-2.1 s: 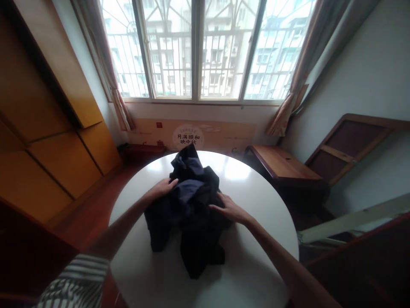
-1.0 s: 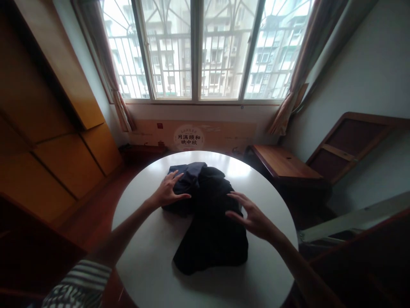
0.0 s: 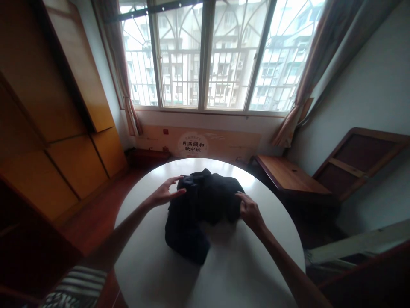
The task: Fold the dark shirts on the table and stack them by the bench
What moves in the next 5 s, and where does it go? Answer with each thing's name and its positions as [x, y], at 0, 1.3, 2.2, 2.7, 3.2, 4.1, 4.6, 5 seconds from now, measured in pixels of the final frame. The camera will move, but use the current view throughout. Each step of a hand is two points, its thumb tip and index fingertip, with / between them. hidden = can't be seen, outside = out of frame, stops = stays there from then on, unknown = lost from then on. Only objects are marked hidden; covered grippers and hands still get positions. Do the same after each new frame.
pile of dark shirts: [202, 207] [215, 198] [221, 213] [206, 214] [190, 187] [186, 197] [175, 186] [174, 181]
left hand: [184, 192]/[185, 179] [203, 203]/[205, 192] [193, 190]/[189, 180] [192, 204]/[191, 186] [180, 195]/[182, 193] [176, 201]/[164, 186] [182, 209]/[169, 185] [173, 205]/[164, 184]

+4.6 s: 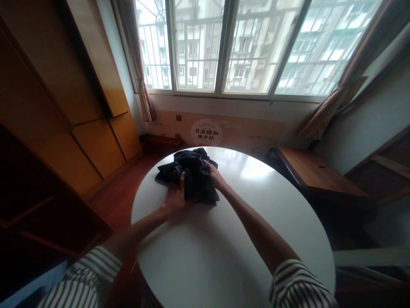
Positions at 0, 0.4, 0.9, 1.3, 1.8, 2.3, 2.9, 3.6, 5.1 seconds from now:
pile of dark shirts: [190, 175] [189, 169] [180, 162] stops
left hand: [196, 198]/[184, 173] [187, 193]/[179, 171] [178, 178]/[169, 160] [184, 182]/[183, 179] [207, 199]/[201, 207] [201, 196]/[194, 201] [204, 193]/[196, 199] [206, 192]/[197, 196] [211, 217]/[216, 189]
right hand: [203, 171]/[201, 159] [193, 190]/[197, 170] [179, 176]/[183, 159] [227, 186]/[231, 191] [263, 202]/[273, 212] [257, 207]/[268, 214] [251, 205]/[259, 211] [251, 207]/[261, 215] [235, 218]/[239, 193]

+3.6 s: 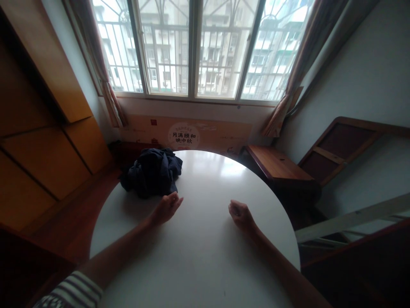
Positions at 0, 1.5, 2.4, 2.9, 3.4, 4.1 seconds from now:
left hand: [182, 199]/[173, 205] [189, 225]/[192, 195] [193, 232]/[191, 199] unknown
right hand: [228, 207]/[237, 213] [214, 221]/[215, 194] [211, 229]/[210, 200] unknown

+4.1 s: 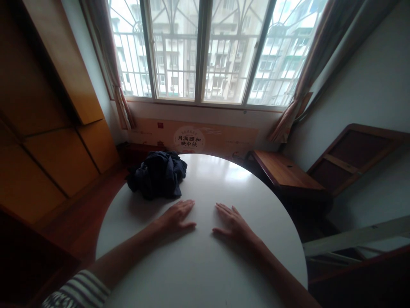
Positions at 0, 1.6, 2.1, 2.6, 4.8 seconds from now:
navy button-up shirt: hidden [176, 170] [234, 212] [224, 199] [201, 206]
left hand: [196, 224]/[197, 205] [178, 160]/[180, 162] [210, 211]/[213, 194] [174, 180]/[179, 182] unknown
right hand: [214, 229]/[214, 207] [225, 211]/[230, 220] unknown

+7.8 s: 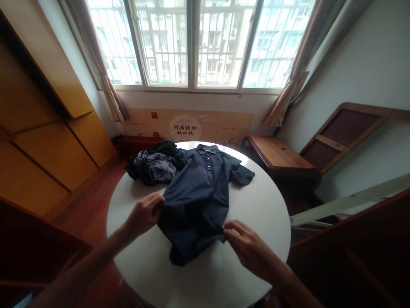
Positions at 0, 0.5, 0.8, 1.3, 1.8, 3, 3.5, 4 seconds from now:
navy button-up shirt: [200, 197] [207, 209] [210, 214] [210, 214] [210, 214] [211, 211] [210, 209] [208, 208]
right hand: [230, 238]/[221, 240] [275, 218]/[265, 216] [215, 182]/[215, 174] [216, 164]/[215, 160] [225, 177]/[224, 171] [286, 260]/[275, 254] [171, 219]/[170, 203] [167, 226]/[164, 209]

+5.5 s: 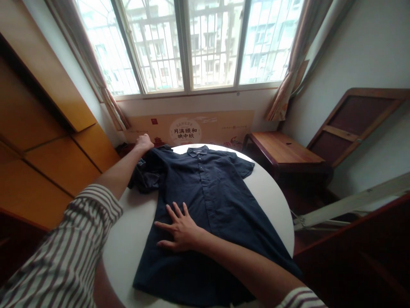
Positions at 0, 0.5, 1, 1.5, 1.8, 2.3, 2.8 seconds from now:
left hand: [158, 148]/[152, 142] [196, 168]/[193, 163] unknown

